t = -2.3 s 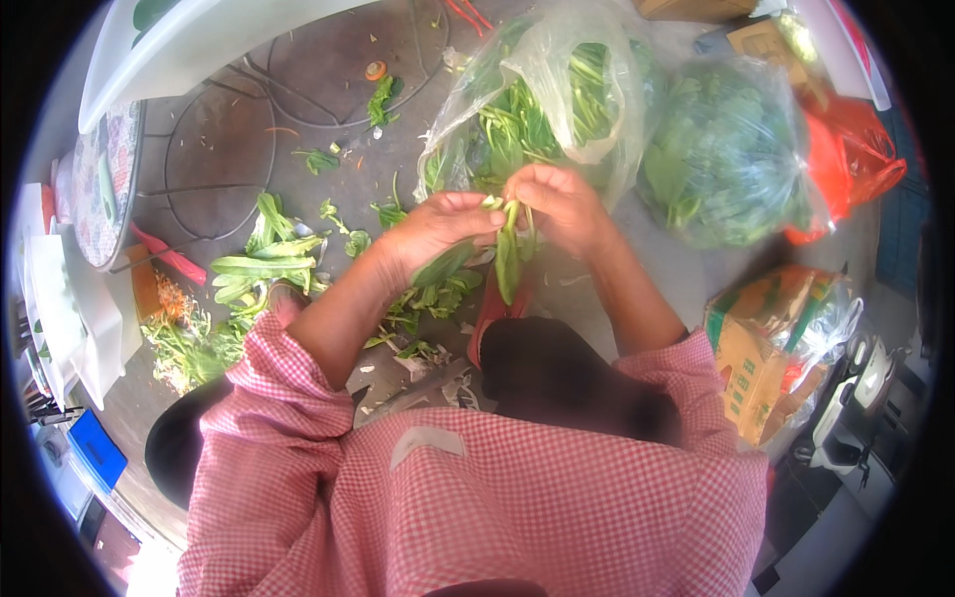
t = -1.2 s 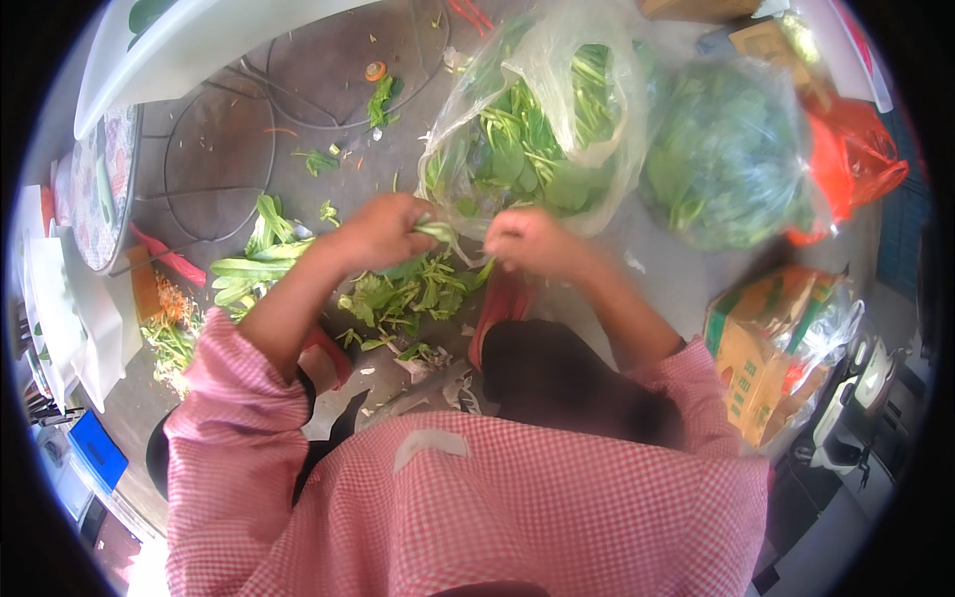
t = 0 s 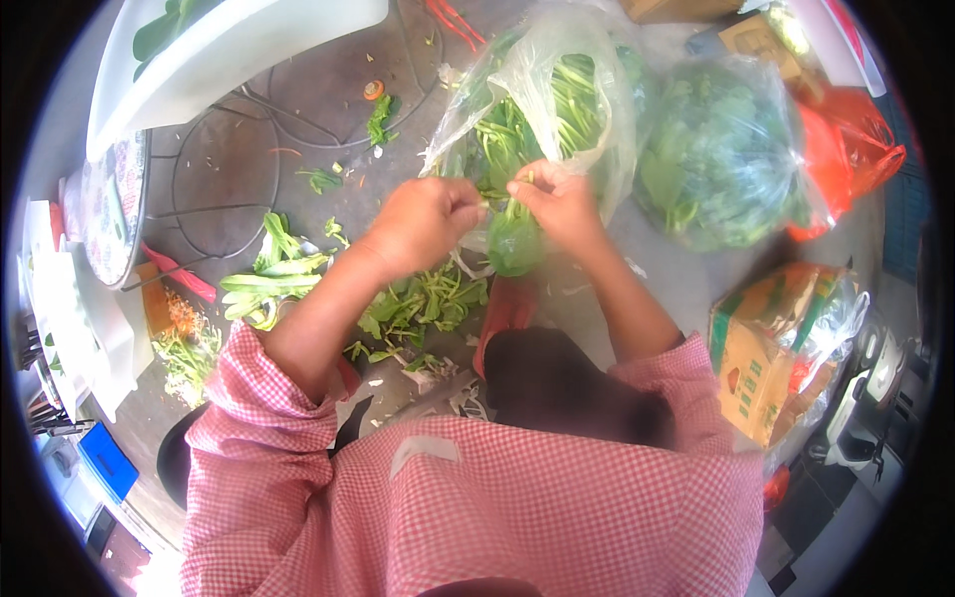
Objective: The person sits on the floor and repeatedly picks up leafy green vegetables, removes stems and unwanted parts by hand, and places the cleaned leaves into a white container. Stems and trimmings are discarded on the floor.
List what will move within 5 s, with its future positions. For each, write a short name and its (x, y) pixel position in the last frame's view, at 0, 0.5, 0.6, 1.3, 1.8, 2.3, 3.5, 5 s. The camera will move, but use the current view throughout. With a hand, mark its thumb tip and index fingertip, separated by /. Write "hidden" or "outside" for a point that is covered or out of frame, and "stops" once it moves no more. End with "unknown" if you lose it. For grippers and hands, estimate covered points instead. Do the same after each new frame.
leafy green stalk: (513, 239) (487, 256) (490, 258) (472, 251) (495, 244) (485, 245) hidden hidden
bunch of green leaves: hidden (461, 234) (460, 240) (451, 237) (461, 264) (457, 246) (398, 263) (432, 241)
left hand: (481, 216)/(469, 208) (486, 213)/(483, 210) (481, 214)/(482, 212) (484, 217)/(480, 216) (489, 228)/(497, 220) (469, 237)/(469, 224) (429, 241)/(439, 231) (471, 216)/(465, 208)
right hand: (508, 186)/(511, 183) (495, 189)/(490, 194) (497, 190)/(492, 194) (487, 189)/(488, 195) (507, 186)/(497, 194) (489, 221)/(499, 222) (460, 214)/(448, 194) (492, 183)/(493, 188)

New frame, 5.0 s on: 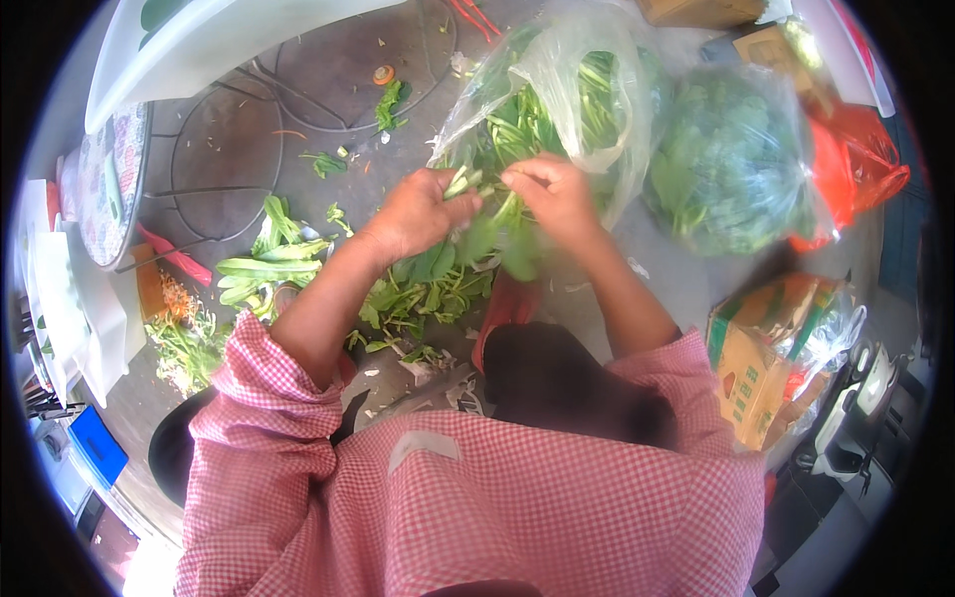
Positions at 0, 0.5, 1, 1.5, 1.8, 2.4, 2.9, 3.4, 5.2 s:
bunch of green leaves: (440, 231) (451, 239) (452, 233) (438, 247) (453, 241) (409, 175) outside hidden hidden
leafy green stalk: (507, 231) (493, 258) (514, 257) (508, 273) (498, 235) hidden hidden hidden hidden
left hand: (482, 207)/(475, 199) (497, 232)/(495, 217) (489, 224)/(486, 206) (478, 247)/(479, 236) (484, 231)/(479, 219) (431, 183)/(429, 172) outside (496, 213)/(495, 196) (499, 203)/(493, 199)
right hand: (505, 175)/(504, 181) (493, 201)/(496, 209) (512, 194)/(507, 200) (491, 228)/(502, 232) (506, 201)/(520, 214) (503, 222)/(507, 216) (575, 146)/(577, 125) (544, 155)/(548, 137) (517, 192)/(507, 185)

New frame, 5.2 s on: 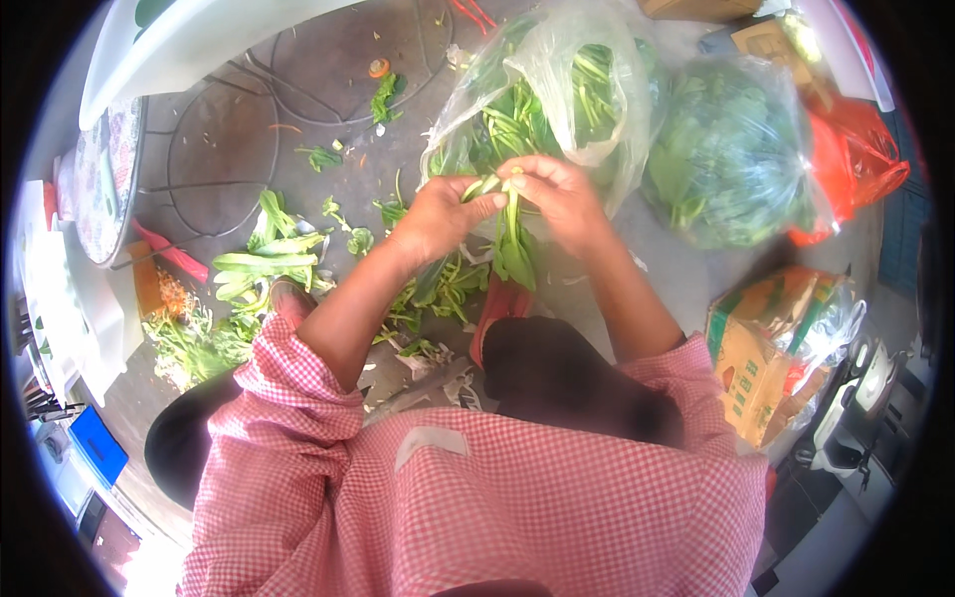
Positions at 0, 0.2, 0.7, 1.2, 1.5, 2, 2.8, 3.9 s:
bunch of green leaves: (460, 221) (464, 216) (444, 242) (478, 218) (424, 243) (435, 257) (376, 238) (405, 226)
leafy green stalk: (513, 239) (524, 223) (531, 233) (508, 211) (501, 268) (496, 266) (474, 229) (446, 267)
left hand: (495, 194)/(489, 190) (499, 207)/(492, 202) (486, 216)/(478, 203) (510, 224)/(496, 206) (477, 233)/(483, 227) (483, 246)/(484, 237) (376, 188)/(393, 194) (432, 233)/(424, 224)
right hand: (513, 183)/(503, 176) (510, 183)/(506, 171) (511, 191)/(516, 182) (501, 172)/(509, 189) (495, 194)/(502, 209) (486, 207)/(507, 214) (489, 162)/(496, 180) (439, 192)/(453, 202)

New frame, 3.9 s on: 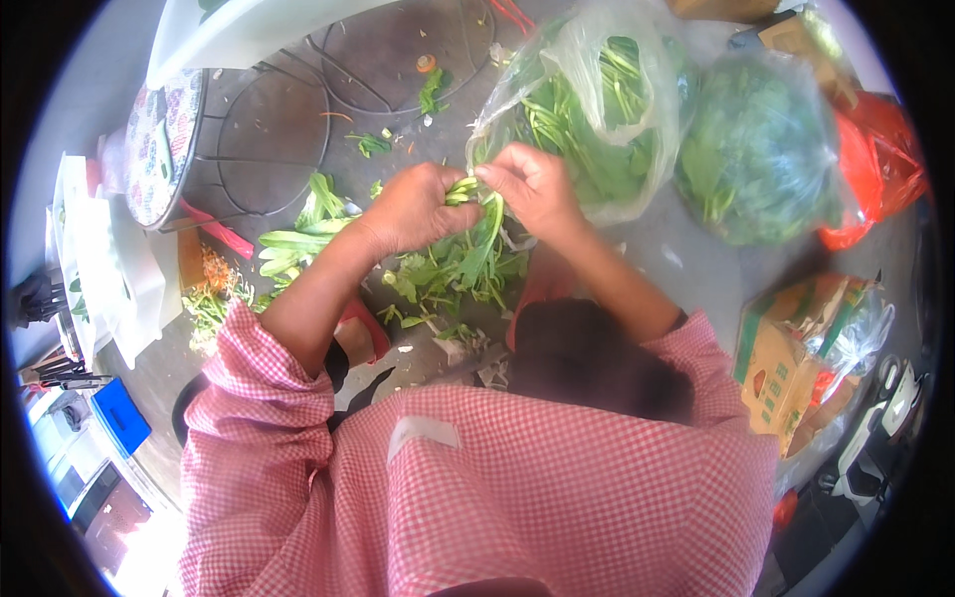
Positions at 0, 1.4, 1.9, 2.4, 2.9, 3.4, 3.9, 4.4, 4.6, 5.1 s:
bunch of green leaves: (448, 209) (220, 96) hidden outside outside outside outside outside outside hidden
small leafy green sprig: hidden hidden hidden outside outside outside outside hidden (308, 14) (509, 187)
left hand: (472, 209)/(466, 202) (125, 118)/(150, 66) unknown
right hand: (480, 170)/(493, 181) (518, 239)/(510, 211) (517, 239)/(514, 209) (599, 108)/(600, 82) (606, 115)/(602, 88) (580, 141)/(582, 121) (557, 169)/(561, 144) (562, 154)/(566, 141) (555, 158)/(555, 138) (513, 182)/(503, 146)

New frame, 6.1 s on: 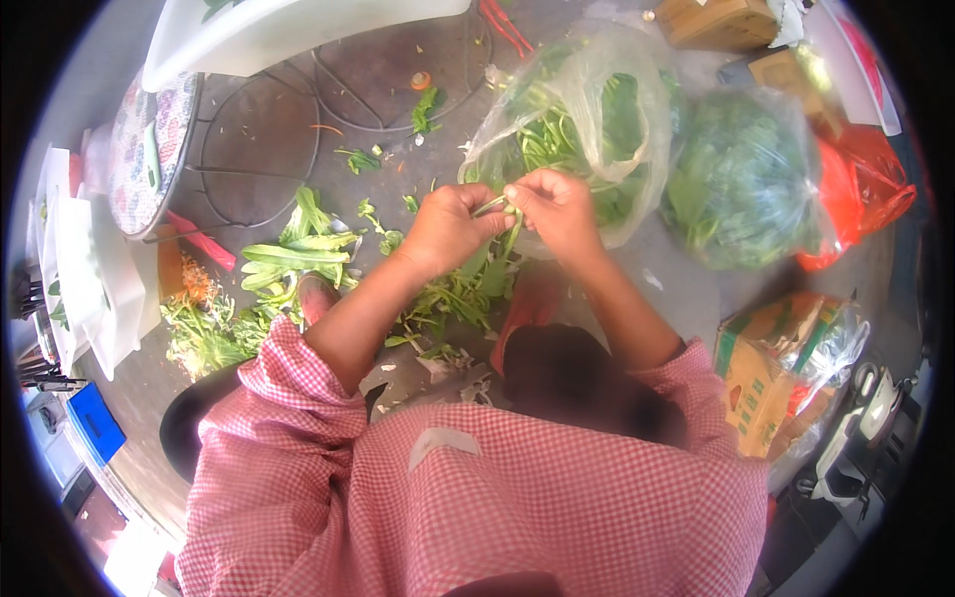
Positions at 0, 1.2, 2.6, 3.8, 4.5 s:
small leafy green sprig: (489, 231) (470, 270) hidden hidden hidden
bunch of green leaves: hidden hidden hidden (388, 186) (432, 285)
left hand: (508, 220)/(493, 218) (495, 218)/(496, 225) outside (414, 173)/(405, 179) (458, 248)/(455, 261)
right hand: (508, 194)/(511, 195) (519, 179)/(528, 199) (577, 159)/(576, 148) (508, 220)/(509, 212) (473, 263)/(466, 234)

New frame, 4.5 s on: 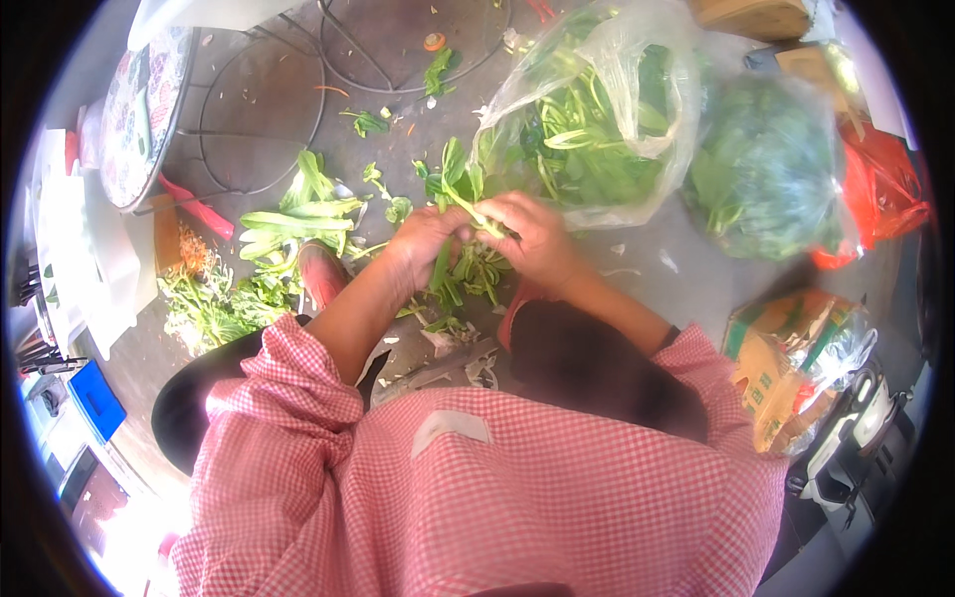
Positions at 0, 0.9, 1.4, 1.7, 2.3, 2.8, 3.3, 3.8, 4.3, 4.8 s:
bunch of green leaves: (442, 257) (434, 211) (396, 217) (393, 159) (467, 194) (458, 223) (484, 233) (460, 252) (452, 239) (459, 241)
leafy green stalk: (460, 194) (505, 167) (504, 168) (499, 178) (516, 213) (531, 236) (518, 234) (527, 238) (521, 235) (495, 238)
left hand: (470, 217)/(467, 231) (495, 189)/(488, 194) (434, 181)/(445, 181) (438, 122)/(434, 122) (497, 204)/(482, 191) (492, 197)/(488, 193) (509, 223)/(499, 219) (496, 239)/(494, 238) (482, 213)/(485, 216) (495, 222)/(496, 217)
right hand: (487, 235)/(481, 202) (576, 168)/(555, 155) (586, 165)/(559, 145) (573, 169)/(548, 156) (533, 183)/(533, 183) (530, 181)/(536, 190) (511, 201)/(537, 196) (554, 185)/(551, 192) (520, 200)/(516, 189) (515, 211)/(509, 204)

